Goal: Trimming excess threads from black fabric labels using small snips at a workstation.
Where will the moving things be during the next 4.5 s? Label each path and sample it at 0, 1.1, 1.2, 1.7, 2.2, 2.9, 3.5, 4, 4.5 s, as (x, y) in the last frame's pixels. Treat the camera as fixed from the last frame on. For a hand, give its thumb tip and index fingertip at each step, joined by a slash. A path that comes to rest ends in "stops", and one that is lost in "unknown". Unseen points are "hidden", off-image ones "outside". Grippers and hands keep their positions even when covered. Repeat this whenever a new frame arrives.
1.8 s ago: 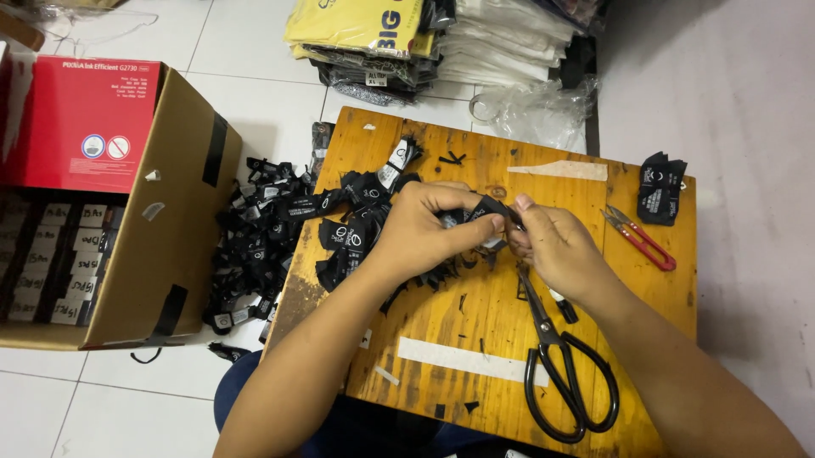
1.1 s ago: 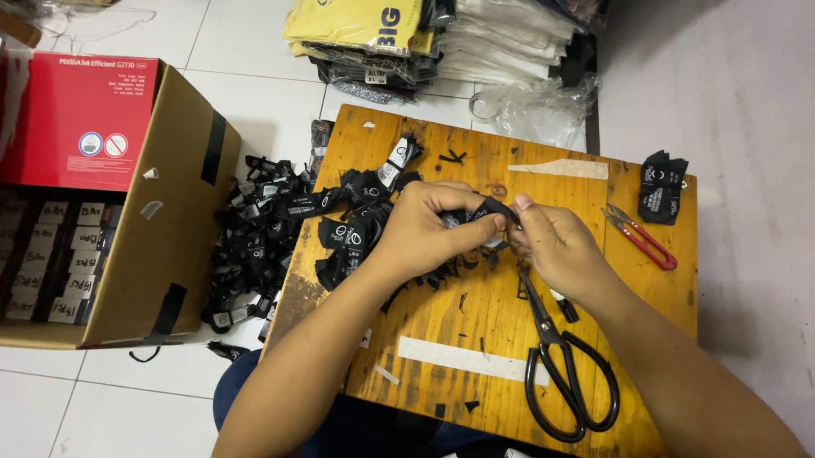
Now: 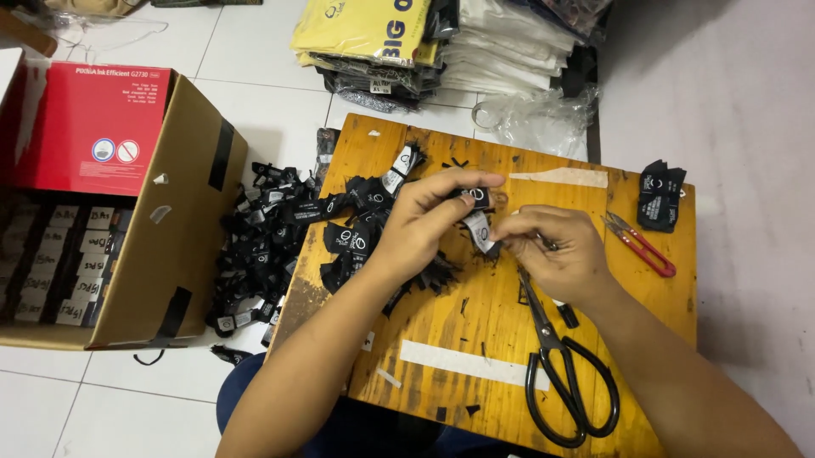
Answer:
small black thread snips: (545, 240) (567, 218) (568, 219) (561, 205) (563, 215) (574, 202) (576, 200) (522, 225) (521, 225)
bunch of black fabric labels: (475, 210) (491, 208) (493, 214) (481, 206) (478, 225) (480, 223) (476, 207) stops
left hand: (472, 198)/(499, 171) (482, 192)/(502, 146) (483, 198)/(515, 183) (497, 216)/(503, 209) (502, 233)/(506, 229) (503, 234)/(509, 232) (497, 214)/(499, 212) stops
right hand: (495, 231)/(487, 235) (519, 212)/(522, 201) (519, 211)/(524, 203) (548, 200)/(518, 210) (509, 211)/(509, 200) (532, 202)/(522, 195) (538, 197)/(524, 198) (534, 188)/(511, 253) (528, 190)/(517, 255)

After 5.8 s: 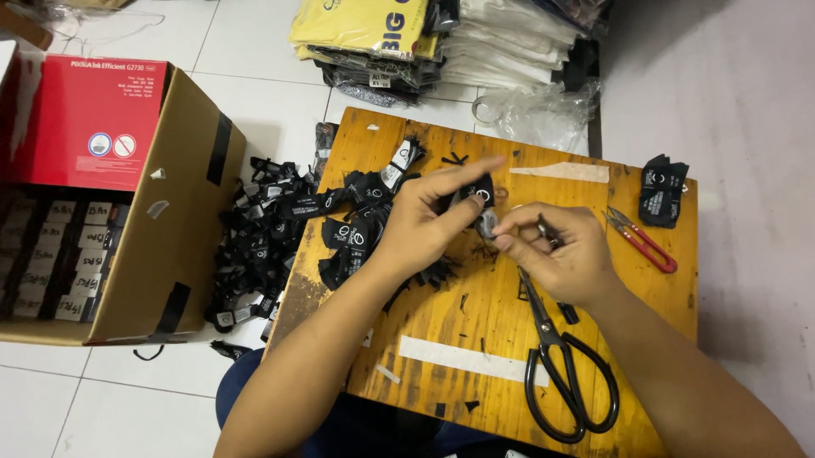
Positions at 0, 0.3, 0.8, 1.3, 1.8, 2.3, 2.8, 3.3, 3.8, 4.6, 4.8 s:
small black thread snips: (549, 233) (558, 217) (556, 210) (563, 208) (564, 206) (569, 200) (562, 204) (557, 212) (552, 192) (520, 220) (520, 220)
bunch of black fabric labels: (475, 201) (478, 204) (483, 206) (493, 206) (485, 209) (480, 215) (480, 224) (481, 215) (476, 203) stops
left hand: (482, 197)/(499, 161) (490, 211)/(486, 137) (504, 215)/(505, 168) (486, 193)/(503, 187) (500, 213)/(506, 209) (498, 217)/(505, 218) (501, 230)/(509, 226) (495, 221)/(503, 216) (490, 207)/(499, 202) stops
right hand: (494, 241)/(495, 230) (508, 217)/(508, 218) (510, 206)/(511, 203) (518, 195)/(523, 191) (517, 206)/(518, 194) (524, 200)/(516, 196) (513, 204)/(509, 199) (506, 218)/(508, 204) (546, 187)/(518, 203) (529, 185)/(512, 251) (528, 185)/(514, 249)

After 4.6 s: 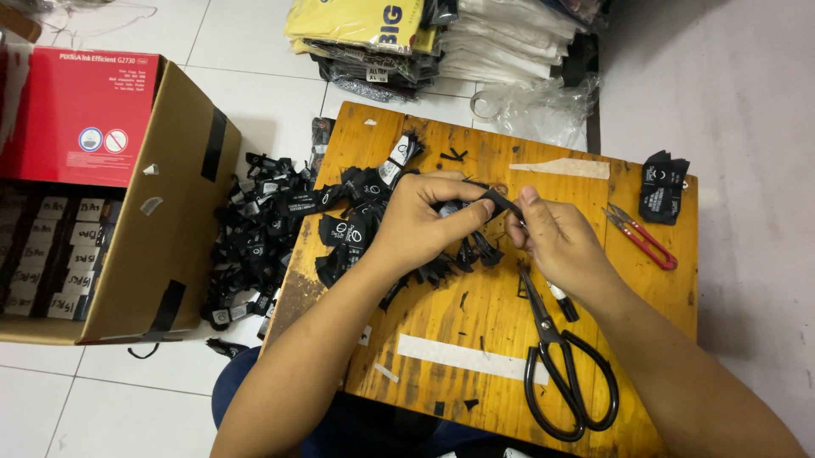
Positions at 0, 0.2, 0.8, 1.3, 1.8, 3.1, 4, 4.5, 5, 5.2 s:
small black thread snips: (521, 218) (521, 218) (521, 218) (519, 218) (518, 218) (517, 222) (539, 213) (556, 222) (565, 203) (565, 205)
bunch of black fabric labels: (474, 201) (474, 201) (473, 202) (475, 202) (475, 203) (481, 217) (483, 215) (482, 203) (489, 203) (493, 206)
left hand: (490, 207)/(500, 200) (492, 206)/(502, 200) (491, 208)/(501, 203) (491, 208)/(501, 204) (493, 209)/(502, 204) (497, 220)/(507, 214) (501, 219)/(511, 208) (479, 186)/(500, 171) (499, 210)/(499, 143) (496, 196)/(502, 153)
right hand: (530, 182)/(512, 249) (529, 182)/(514, 247) (529, 184)/(516, 251) (527, 183)/(516, 251) (527, 183)/(520, 252) (524, 183)/(520, 253) (570, 175)/(518, 230) (496, 224)/(501, 213) (509, 204)/(519, 193) (507, 205)/(518, 195)

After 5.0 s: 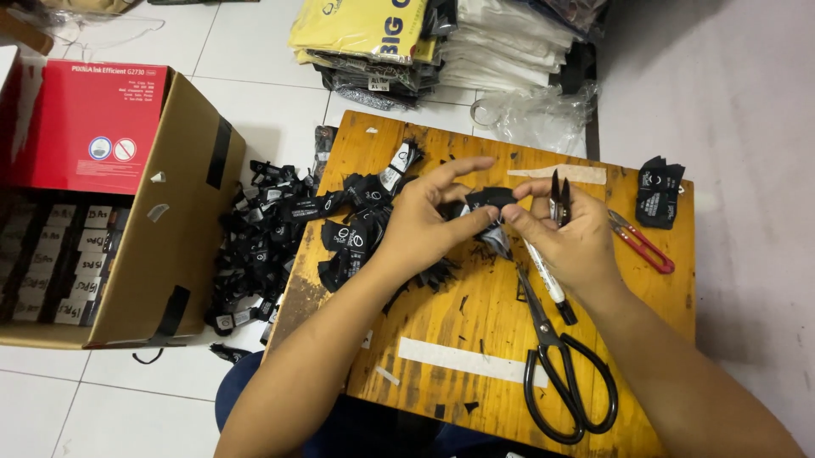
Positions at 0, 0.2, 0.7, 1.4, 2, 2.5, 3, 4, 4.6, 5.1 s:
small black thread snips: (560, 207) (560, 209) (565, 212) (562, 201) (561, 200) (515, 225) stops
bunch of black fabric labels: (486, 207) (490, 210) (492, 215) (482, 216) (475, 208) (468, 200) (469, 202) (471, 207) stops
left hand: (496, 214)/(495, 150) (493, 201)/(498, 160) (486, 205)/(503, 202) (493, 229)/(499, 232) (493, 223)/(500, 222) (486, 206)/(488, 207) (486, 211)/(490, 208) (488, 218)/(493, 218) (490, 221)/(495, 218) (492, 224)/(495, 225)
right hand: (505, 209)/(515, 198) (504, 209)/(515, 199) (505, 209)/(518, 202) (527, 202)/(513, 204) (531, 198)/(516, 205) (528, 189)/(508, 250) (524, 192)/(512, 252) (524, 193)/(515, 256) stops

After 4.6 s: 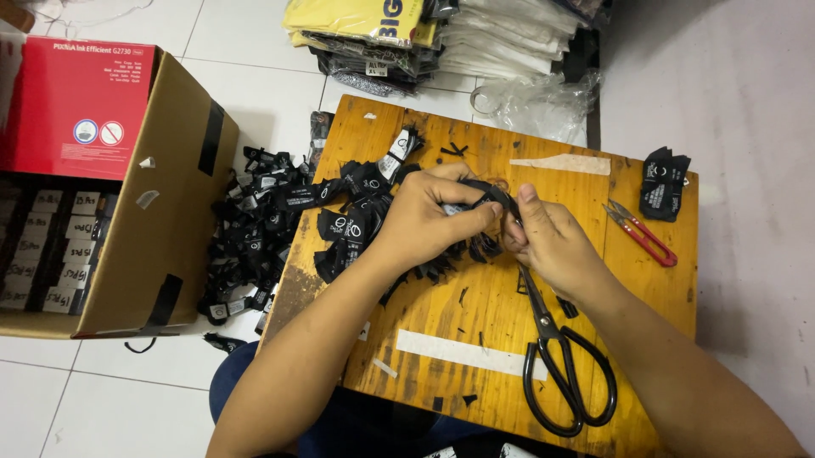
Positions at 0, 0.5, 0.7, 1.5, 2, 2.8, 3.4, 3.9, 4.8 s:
small black thread snips: (516, 215) (515, 215) (516, 216) (514, 217) (536, 210) (543, 232) (562, 207) (569, 205) (567, 211)
bunch of black fabric labels: (475, 197) (476, 201) (477, 202) (479, 205) (471, 191) (463, 193) (493, 200) (491, 199) (482, 208)
left hand: (493, 211)/(499, 208) (495, 214)/(499, 216) (498, 216)/(498, 218) (498, 217)/(499, 219) (492, 200)/(496, 199) (474, 188)/(495, 157) (499, 220)/(501, 143) (510, 210)/(515, 193) (517, 230)/(517, 202)
right hand: (530, 180)/(520, 246) (528, 183)/(521, 249) (530, 182)/(519, 247) (528, 181)/(522, 246) (558, 178)/(518, 229) (494, 226)/(491, 224) (508, 209)/(518, 183) (510, 194)/(518, 185) (508, 210)/(519, 204)

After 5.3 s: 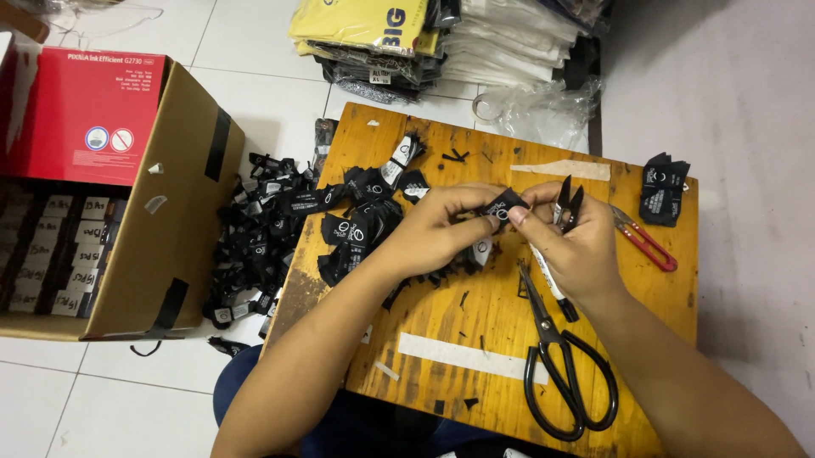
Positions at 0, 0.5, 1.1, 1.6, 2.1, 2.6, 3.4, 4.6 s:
small black thread snips: (565, 210) (565, 205) (567, 204) (520, 218) stops
bunch of black fabric labels: (494, 210) (486, 208) (485, 216) (476, 197) (478, 199) (478, 202) (480, 203) (484, 210)
left hand: (501, 222)/(520, 220) (492, 218)/(502, 229) (502, 225)/(517, 221) (495, 198)/(503, 202) (498, 201)/(504, 207) (500, 202)/(507, 214) (502, 205)/(504, 220) (504, 218)/(505, 227)
right hand: (515, 209)/(519, 207) (513, 205)/(511, 199) (530, 195)/(519, 190) (536, 185)/(502, 241) (532, 186)/(508, 247) (529, 189)/(519, 250) (527, 185)/(520, 248) (525, 188)/(514, 218)

